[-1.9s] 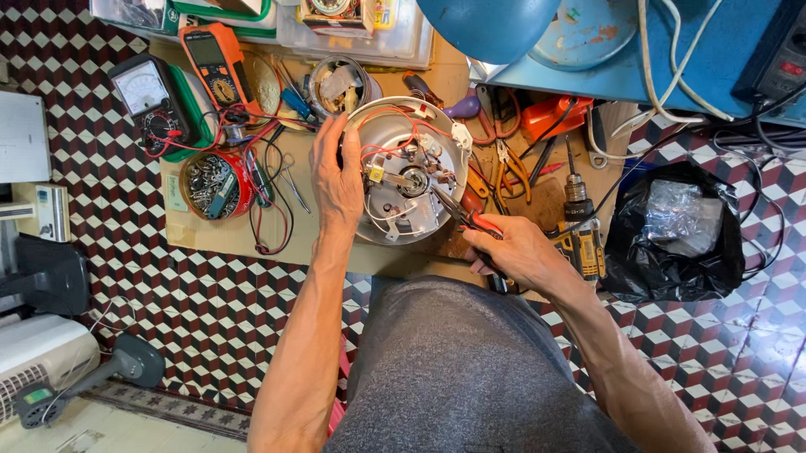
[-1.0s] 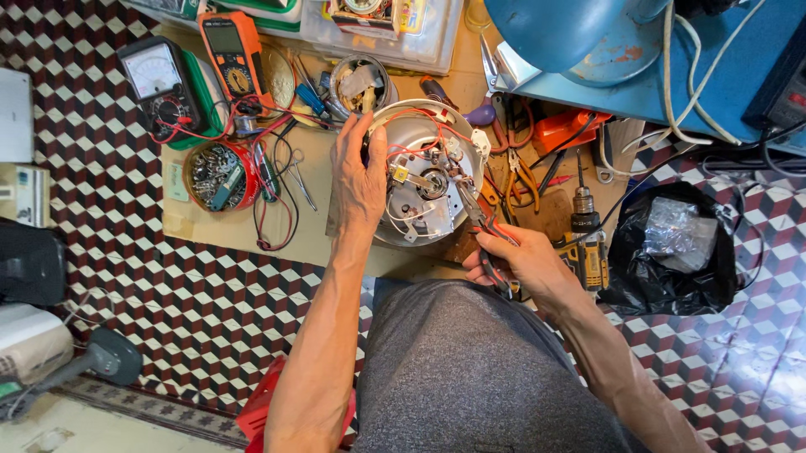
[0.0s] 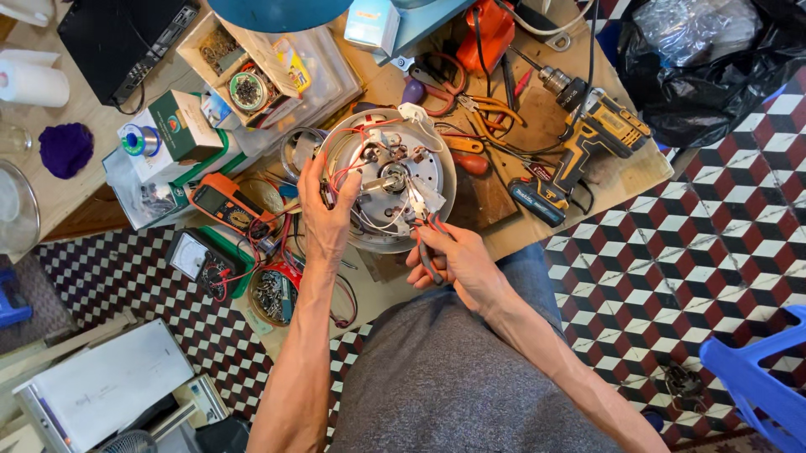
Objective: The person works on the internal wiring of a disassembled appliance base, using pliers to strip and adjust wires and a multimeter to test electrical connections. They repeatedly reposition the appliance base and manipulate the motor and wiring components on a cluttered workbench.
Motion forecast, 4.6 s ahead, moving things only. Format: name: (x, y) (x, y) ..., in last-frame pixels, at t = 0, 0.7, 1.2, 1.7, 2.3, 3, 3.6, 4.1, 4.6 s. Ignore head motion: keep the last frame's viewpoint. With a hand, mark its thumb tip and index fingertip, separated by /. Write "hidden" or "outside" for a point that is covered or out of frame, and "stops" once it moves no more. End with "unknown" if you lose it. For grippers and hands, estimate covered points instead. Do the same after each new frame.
round white and red appliance base with exposed metal pot and wiring: (387, 180) (382, 181) (383, 180) (391, 178) (393, 193) (392, 192) (396, 190) (391, 198) (389, 196)
long-nose pliers with red and black handles: (424, 225) (421, 222) (424, 222) (453, 231) (490, 197) (475, 197) (484, 183) (443, 132) (441, 125)
left hand: (355, 179)/(321, 153) (355, 177)/(311, 149) (355, 174)/(311, 149) (318, 175)/(306, 150) (328, 216)/(325, 202) (333, 205)/(326, 200) (338, 206)/(333, 175) (327, 206)/(342, 202) (324, 196)/(321, 188)
right hand: (426, 227)/(413, 236) (415, 230)/(413, 246) (422, 222)/(410, 235) (454, 237)/(440, 244) (476, 204)/(472, 203) (463, 204)/(459, 202) (470, 186)/(469, 185) (432, 148)/(437, 148) (429, 151)/(433, 150)

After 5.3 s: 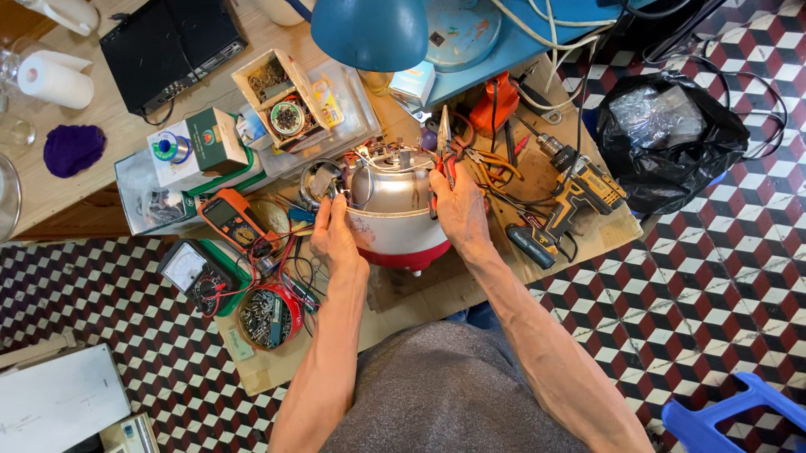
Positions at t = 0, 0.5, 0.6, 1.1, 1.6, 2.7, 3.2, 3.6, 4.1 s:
round white and red appliance base with exposed metal pot and wiring: (395, 209) (394, 213) (395, 214) (402, 218) (403, 226) stops
long-nose pliers with red and black handles: (445, 154) (450, 168) (446, 189) (436, 216) (431, 232) (442, 224) (441, 225) (438, 225) (453, 223)
left hand: (337, 196)/(327, 193) (338, 200)/(324, 193) (341, 197)/(331, 189) (372, 218)/(342, 197) (370, 210)/(343, 205) (366, 210)/(329, 201) (361, 209)/(335, 207) stops
right hand: (434, 169)/(439, 178) (437, 184)/(440, 184) (435, 206)/(440, 197) (429, 231)/(446, 194) (424, 246)/(431, 221) (432, 236)/(426, 217) (431, 238)/(430, 217) (429, 241)/(426, 222) (441, 239)/(435, 223)

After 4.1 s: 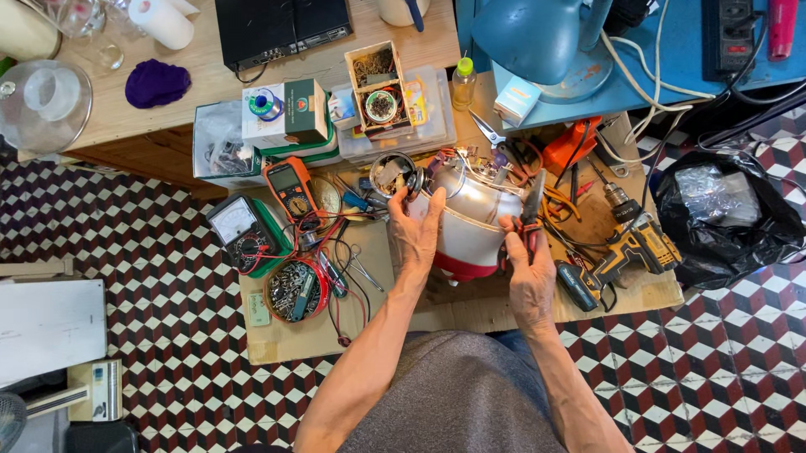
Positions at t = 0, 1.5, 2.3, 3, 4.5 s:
round white and red appliance base with exposed metal pot and wiring: (469, 218) (483, 231) (470, 230) stops
left hand: (443, 195)/(406, 189) (441, 221)/(406, 225) (415, 225)/(392, 230) (415, 230)/(404, 227) (423, 223)/(393, 229)
right hand: (513, 235)/(506, 221) (521, 222)/(513, 201) (501, 203)/(513, 188) (500, 214)/(520, 197) (508, 210)/(527, 196)

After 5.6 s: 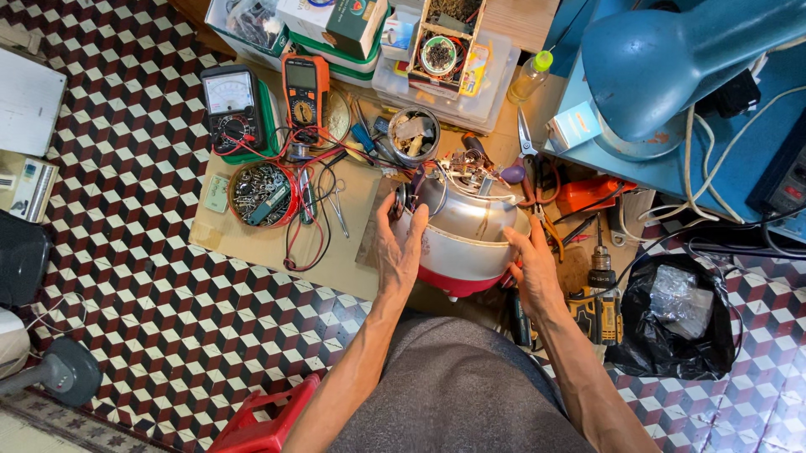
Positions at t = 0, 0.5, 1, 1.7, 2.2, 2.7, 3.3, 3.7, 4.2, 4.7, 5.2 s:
left hand: (424, 214)/(396, 198) (422, 212)/(391, 205) (423, 210)/(396, 201) (427, 213)/(395, 205) (422, 213)/(394, 206) (416, 212)/(401, 200) (426, 211)/(388, 192) (423, 217)/(393, 206) (425, 216)/(394, 206) (417, 221)/(394, 210) (413, 232)/(387, 218)

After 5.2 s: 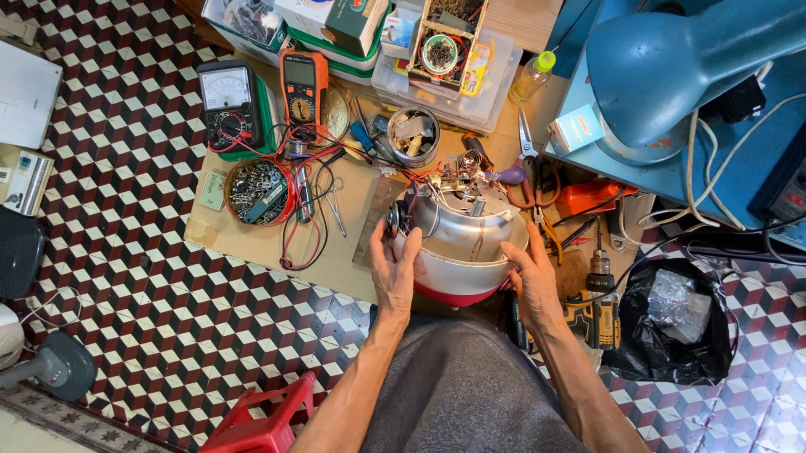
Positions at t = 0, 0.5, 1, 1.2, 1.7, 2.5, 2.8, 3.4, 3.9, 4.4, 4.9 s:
round white and red appliance base with exposed metal pot and wiring: (458, 239) (458, 234) (459, 240) (461, 241) (456, 241) (444, 237) (444, 237) (437, 237) stops
left hand: (415, 235)/(388, 219) (414, 224)/(387, 213) (406, 236)/(387, 220) (412, 238)/(392, 220) (405, 240)/(387, 220) (382, 243)/(371, 225) (382, 242)/(371, 222) (373, 239)/(361, 219) (370, 236)/(358, 221) (367, 237)/(363, 226) (368, 240)/(360, 227)
right hand: (508, 248)/(529, 224) (507, 235)/(526, 213) (502, 252)/(529, 223) (505, 251)/(527, 222) (497, 260)/(521, 231) (475, 255)/(514, 222) (474, 257)/(514, 223) (464, 248)/(506, 216) stops

